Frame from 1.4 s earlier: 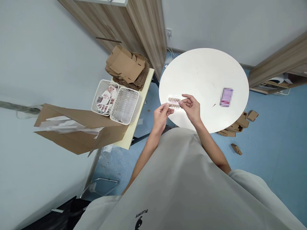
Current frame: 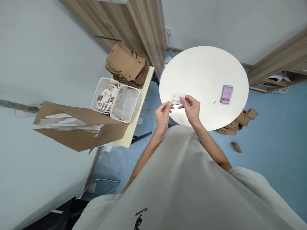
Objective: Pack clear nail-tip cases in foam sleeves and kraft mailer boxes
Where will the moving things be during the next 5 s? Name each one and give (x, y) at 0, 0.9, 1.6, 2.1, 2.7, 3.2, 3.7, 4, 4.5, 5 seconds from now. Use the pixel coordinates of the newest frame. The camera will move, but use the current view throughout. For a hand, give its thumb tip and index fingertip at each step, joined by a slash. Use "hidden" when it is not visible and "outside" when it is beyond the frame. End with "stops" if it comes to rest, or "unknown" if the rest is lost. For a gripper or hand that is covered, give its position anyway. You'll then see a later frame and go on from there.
nail-tip display card: (178, 98) (175, 99) (180, 99) (179, 100) (174, 96) (176, 100) (172, 101) (171, 104) (170, 104) (175, 104)
left hand: (172, 101)/(173, 103) (170, 101)/(168, 99) (176, 103)/(175, 105) (176, 104)/(175, 105) (172, 102)/(172, 100) (181, 107)/(174, 97) (169, 100)/(171, 101) (169, 100)/(170, 103) (169, 101)/(170, 102) (170, 104)/(168, 101)
right hand: (180, 97)/(178, 96) (178, 98)/(177, 100) (179, 97)/(179, 98) (179, 97)/(179, 99) (177, 100)/(176, 96) (178, 99)/(176, 101) (175, 100)/(177, 97) (173, 101)/(174, 101) (174, 103)/(173, 102) (179, 104)/(178, 101)

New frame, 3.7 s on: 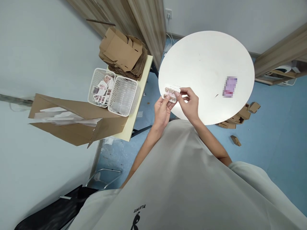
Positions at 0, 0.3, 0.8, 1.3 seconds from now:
right hand: (174, 92)/(177, 90) (173, 94)/(174, 94) (174, 96)/(173, 95) (179, 97)/(178, 94)

